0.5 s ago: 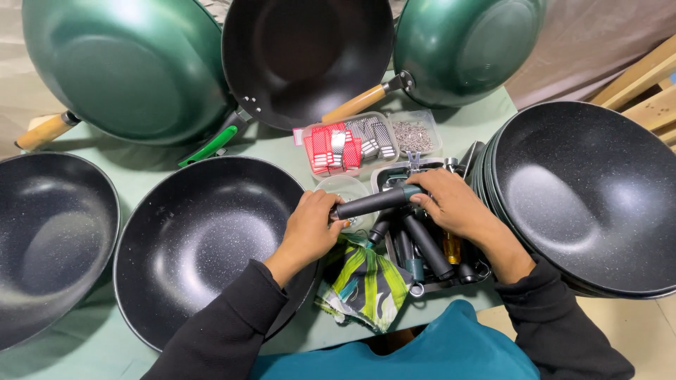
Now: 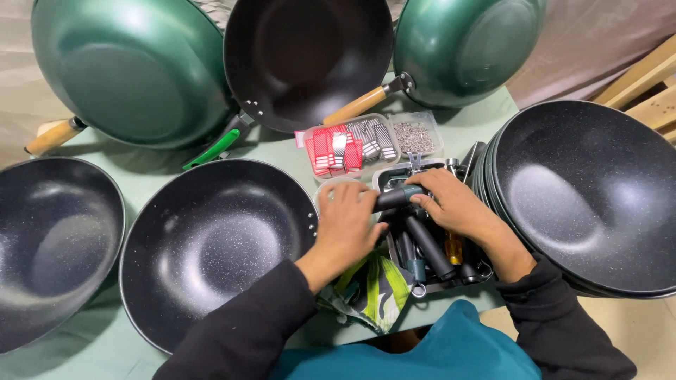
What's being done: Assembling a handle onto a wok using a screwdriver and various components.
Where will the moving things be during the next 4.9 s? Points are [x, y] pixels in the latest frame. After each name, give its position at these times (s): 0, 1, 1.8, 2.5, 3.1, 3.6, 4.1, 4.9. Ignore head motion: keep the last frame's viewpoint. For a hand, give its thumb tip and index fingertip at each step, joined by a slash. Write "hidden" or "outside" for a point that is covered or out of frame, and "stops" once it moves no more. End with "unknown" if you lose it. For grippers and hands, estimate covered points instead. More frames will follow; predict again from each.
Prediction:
left hand: [381, 226]/[375, 194] [417, 204]/[407, 179] [418, 203]/[408, 180] [411, 203]/[403, 180] stops
right hand: [410, 195]/[406, 180] [448, 174]/[441, 171] [444, 174]/[435, 172] [439, 176]/[439, 171] [435, 174]/[436, 171] stops

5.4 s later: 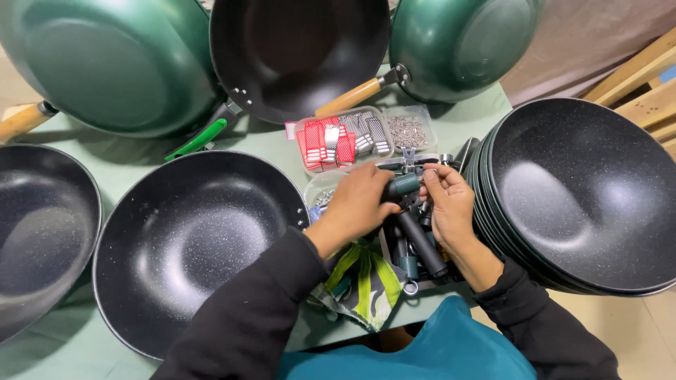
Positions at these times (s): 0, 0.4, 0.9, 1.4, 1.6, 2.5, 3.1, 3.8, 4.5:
left hand: [396, 208]/[390, 175] [328, 221]/[328, 204] stops
right hand: [427, 172]/[427, 166] [431, 169]/[425, 166] [430, 168]/[425, 167] [431, 167]/[427, 164] [428, 168]/[426, 164] [434, 171]/[424, 166] [426, 181]/[421, 168] [429, 179]/[419, 168] [427, 176]/[417, 180]

